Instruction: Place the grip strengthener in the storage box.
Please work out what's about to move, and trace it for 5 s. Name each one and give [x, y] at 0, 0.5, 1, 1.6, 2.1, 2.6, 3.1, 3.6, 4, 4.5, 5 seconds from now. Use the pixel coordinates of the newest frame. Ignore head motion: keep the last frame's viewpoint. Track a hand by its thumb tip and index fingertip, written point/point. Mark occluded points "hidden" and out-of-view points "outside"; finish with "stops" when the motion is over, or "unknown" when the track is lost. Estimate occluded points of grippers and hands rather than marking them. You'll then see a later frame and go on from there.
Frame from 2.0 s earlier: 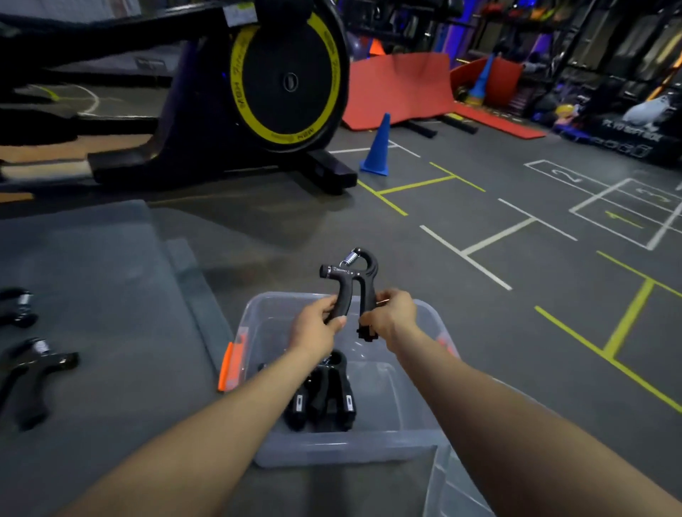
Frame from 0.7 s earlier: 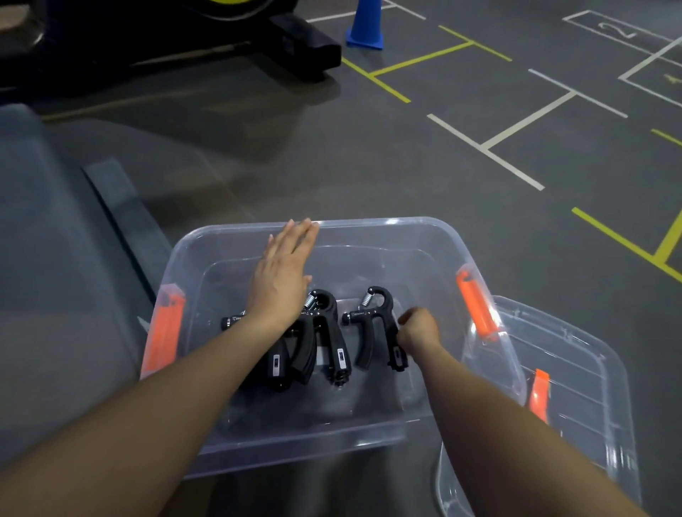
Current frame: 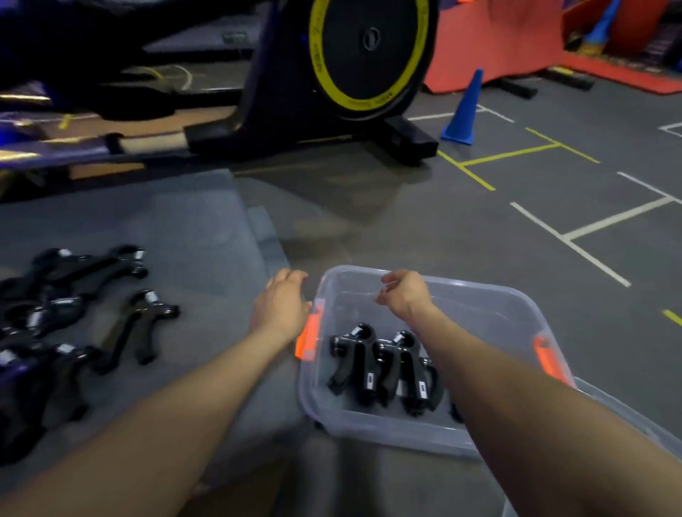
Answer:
black grip strengthener: [139, 323] [139, 323] [137, 322] [177, 274] [250, 258] [379, 266] [474, 333] [464, 356] [459, 369] [449, 372] [444, 380]
left hand: [308, 300]/[305, 275] [112, 342]/[108, 314] [81, 350]/[78, 324] [159, 290]/[169, 297] [257, 272]/[240, 277] [378, 280]/[369, 279] [445, 330]/[434, 305] [425, 313]/[430, 270] [423, 303]/[429, 271] [425, 307]/[431, 271] [400, 308]/[401, 273]
right hand: [378, 302]/[379, 285] [182, 333]/[194, 316] [128, 358]/[142, 346] [192, 310]/[191, 300] [287, 275]/[287, 263] [382, 303]/[387, 278] [481, 365]/[483, 345] [475, 377]/[473, 365] [467, 388]/[471, 377] [465, 393]/[463, 385] [445, 346]/[455, 332]

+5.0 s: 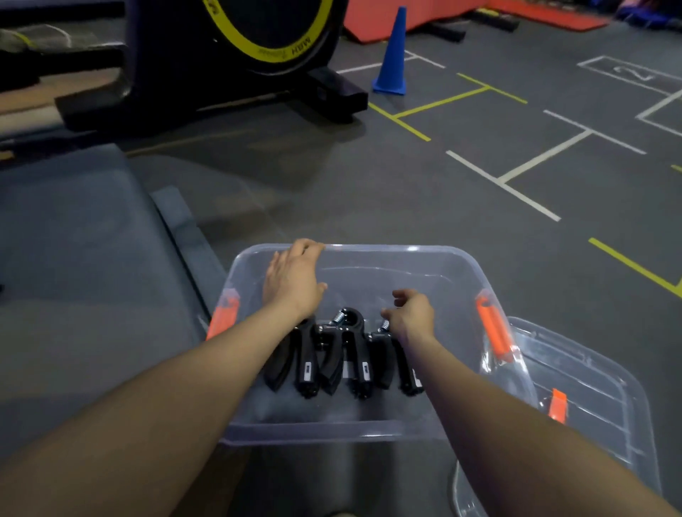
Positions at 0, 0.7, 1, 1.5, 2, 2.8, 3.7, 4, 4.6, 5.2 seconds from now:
black grip strengthener: outside outside outside outside outside [217, 272] [398, 337] [397, 342] [389, 348] [389, 348]
left hand: [325, 279]/[323, 240] outside outside outside outside [189, 260]/[180, 239] [352, 287]/[354, 237] [352, 286]/[355, 238] [293, 275]/[287, 244] outside
right hand: [382, 312]/[393, 294] outside/[17, 347] outside outside outside [252, 317]/[256, 292] [412, 352]/[420, 342] [411, 360]/[417, 350] [341, 301]/[349, 285] outside/[7, 336]

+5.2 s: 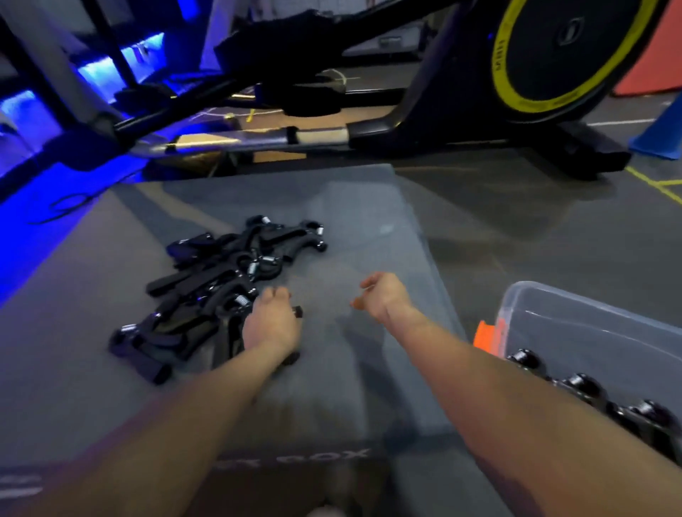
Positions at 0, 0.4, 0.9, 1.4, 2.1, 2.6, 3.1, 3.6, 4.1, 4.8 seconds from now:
black grip strengthener: [234, 320] [235, 314] [272, 306] [441, 283] outside [646, 374] [544, 379] [529, 374] [531, 382] [531, 382]
left hand: [298, 316]/[287, 295] [270, 336]/[235, 322] [259, 319]/[257, 308] [427, 293]/[423, 287] [661, 376]/[651, 362] [566, 351]/[562, 317] [512, 334]/[510, 305] [514, 331]/[508, 299] [457, 313]/[446, 292] [295, 340]/[274, 325]
right hand: [350, 302]/[357, 286] [304, 332]/[316, 322] [337, 315]/[348, 302] [453, 301]/[466, 288] outside [654, 415]/[660, 403] [548, 414]/[561, 409] [542, 406]/[545, 396] [532, 312]/[540, 300] [329, 311]/[337, 302]

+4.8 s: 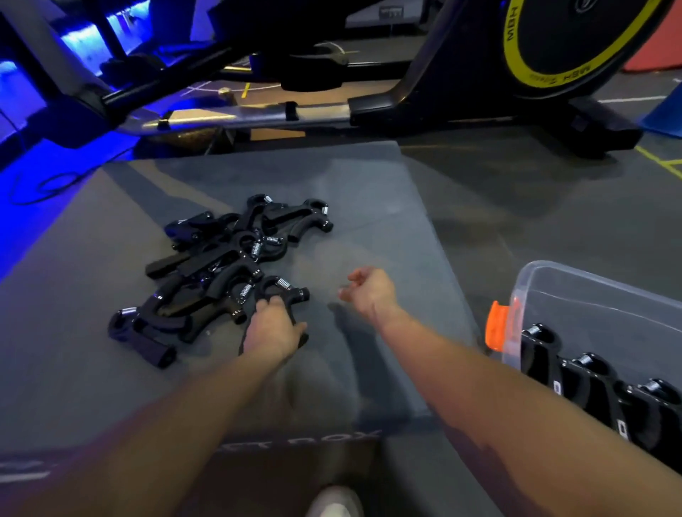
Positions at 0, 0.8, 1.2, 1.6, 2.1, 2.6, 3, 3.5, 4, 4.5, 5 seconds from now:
black grip strengthener: [277, 304] [368, 262] [503, 247] [618, 273] [606, 343] [609, 383] [606, 389] [602, 380] stops
left hand: [304, 322]/[282, 307] [365, 281]/[362, 273] [486, 265]/[489, 258] [591, 292]/[599, 278] [566, 337]/[561, 300] [546, 325]/[541, 278] [549, 326]/[542, 277] [541, 315]/[528, 280] [367, 284]/[354, 261] [236, 301]/[217, 283] [229, 291]/[213, 286]
right hand: [339, 293]/[347, 283] [400, 279]/[410, 265] [517, 276]/[531, 248] [628, 320]/[623, 290] [620, 387]/[619, 367] [629, 416]/[629, 401] [630, 419]/[625, 407] [601, 336]/[609, 321] [408, 285]/[419, 270] [290, 298]/[303, 284] [291, 300]/[301, 288]

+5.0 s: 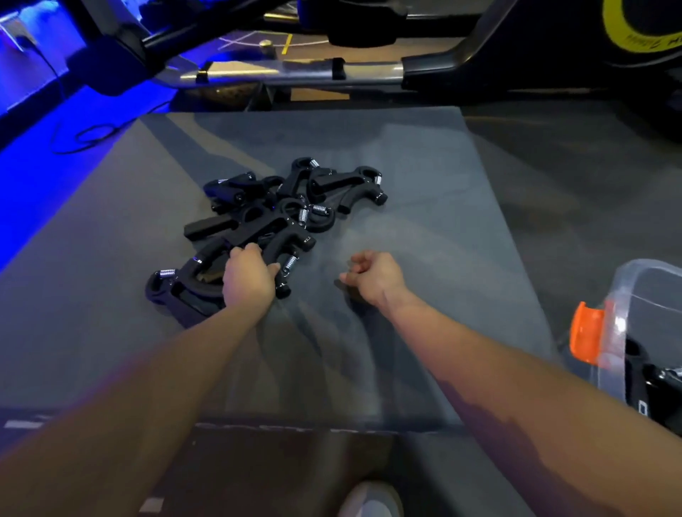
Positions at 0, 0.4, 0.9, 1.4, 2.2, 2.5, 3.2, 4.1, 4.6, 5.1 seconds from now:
black grip strengthener: [279, 246] [363, 211] outside outside outside outside outside stops
black grip strengthener: [179, 297] [179, 297] [179, 297] [179, 297] [179, 297] [179, 297] [179, 297] [179, 297] [170, 291] [236, 243]
left hand: [274, 261]/[256, 254] [344, 224]/[345, 236] [605, 236]/[643, 245] outside outside outside outside [258, 296]/[239, 264] [220, 309]/[225, 285] [259, 238]/[248, 224]
right hand: [339, 277]/[349, 265] [413, 258]/[427, 247] [673, 260]/outside outside outside outside outside [314, 297]/[331, 271] [294, 299]/[311, 276] [330, 283]/[344, 263]

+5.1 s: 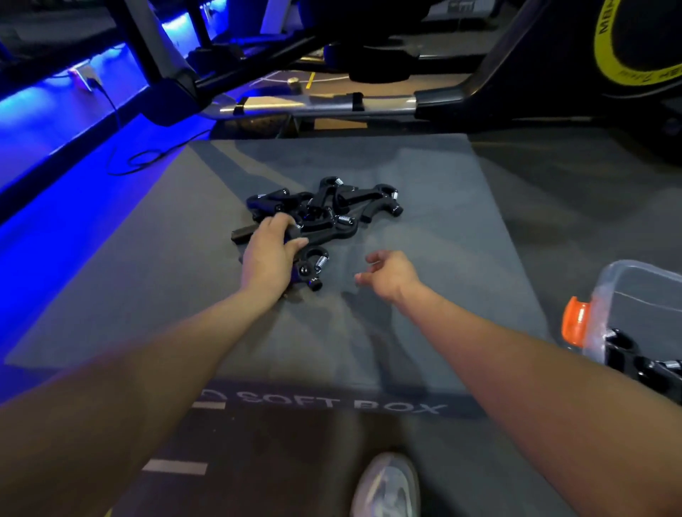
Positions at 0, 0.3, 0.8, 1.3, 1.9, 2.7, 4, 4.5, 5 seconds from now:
black grip strengthener: [283, 240] [387, 214] [681, 262] outside [658, 358] [630, 360] stops
black grip strengthener: [305, 272] [305, 272] [305, 272] hidden hidden hidden [301, 276] [427, 246] [646, 269]
left hand: [303, 236]/[294, 225] [393, 196]/[385, 187] [645, 267]/[654, 247] [633, 309]/[613, 282] [597, 322]/[598, 300] [602, 316]/[586, 296] [299, 285]/[292, 273] [411, 266]/[405, 256] [600, 267]/[597, 263]
right hand: [356, 276]/[367, 261] [431, 244]/[438, 252] [642, 281]/[660, 283] outside [655, 376]/[667, 366] [645, 331]/[653, 313] [365, 281]/[373, 268] [441, 271]/[450, 256] [630, 298]/[646, 278]

